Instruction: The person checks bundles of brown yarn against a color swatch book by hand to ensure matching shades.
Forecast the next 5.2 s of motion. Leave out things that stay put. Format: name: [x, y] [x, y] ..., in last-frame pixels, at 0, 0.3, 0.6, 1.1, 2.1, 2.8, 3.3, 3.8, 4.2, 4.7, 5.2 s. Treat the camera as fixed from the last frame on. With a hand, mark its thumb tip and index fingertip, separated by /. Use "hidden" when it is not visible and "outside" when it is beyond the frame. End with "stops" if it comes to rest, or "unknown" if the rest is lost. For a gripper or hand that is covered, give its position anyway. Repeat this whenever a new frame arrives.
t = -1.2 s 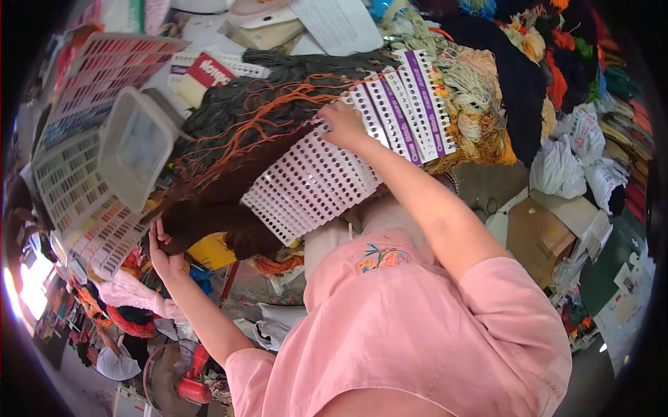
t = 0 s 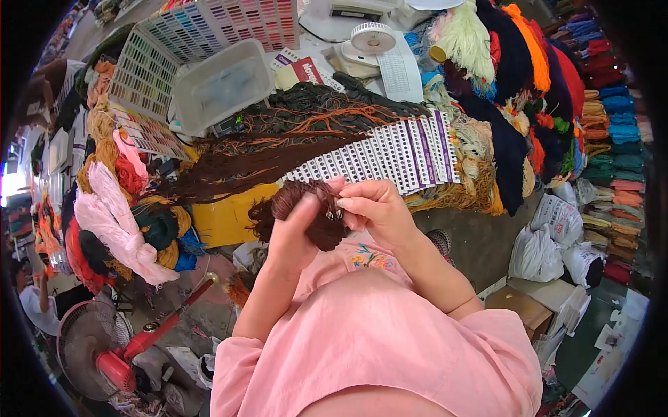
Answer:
brown yarn bundle: [303, 212] [296, 221] [287, 229] [284, 233] [283, 230] [295, 198] [257, 199] [331, 152] [333, 152] [339, 149] [253, 173]
thin bunch of brown yarn strands: hidden [326, 199] [319, 205] [324, 209] [323, 206] [356, 173] [411, 138] [433, 124] [429, 129] [424, 127] [331, 144]
left hand: [308, 192]/[338, 183] [309, 205]/[332, 194] [300, 214]/[320, 203] [294, 215]/[310, 208] [300, 214]/[309, 206] [267, 187]/[263, 193] [239, 171]/[253, 165] [376, 144]/[376, 149] [375, 141]/[377, 143] [382, 141]/[383, 142] [202, 147]/[210, 143]
right hand: [345, 202]/[336, 202] [346, 208]/[336, 210] [337, 218]/[327, 218] [340, 233]/[332, 225] [326, 222]/[320, 222] [399, 158]/[397, 151] [496, 119]/[490, 119] [388, 140]/[389, 135] [385, 149]/[382, 136] [387, 138]/[383, 131] [377, 145]/[377, 131]

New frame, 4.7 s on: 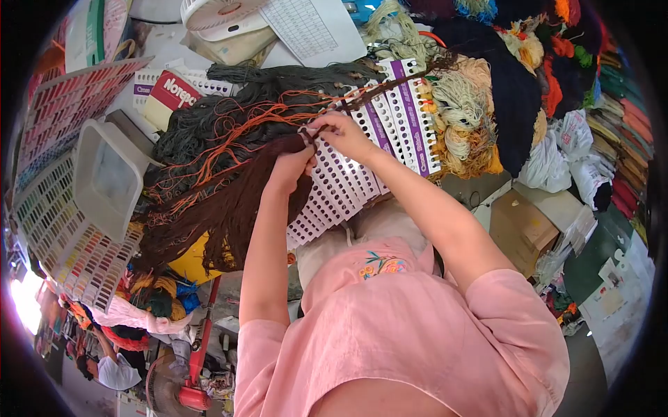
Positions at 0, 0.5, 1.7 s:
brown yarn bundle: [256, 193] [189, 255] [230, 383]
thin bunch of brown yarn strands: [378, 90] [247, 177] hidden
left hand: [313, 147]/[315, 146] [135, 273]/[137, 261] [233, 385]/[245, 374]
right hand: [320, 136]/[310, 128] [308, 150]/[304, 126] [261, 385]/[256, 385]

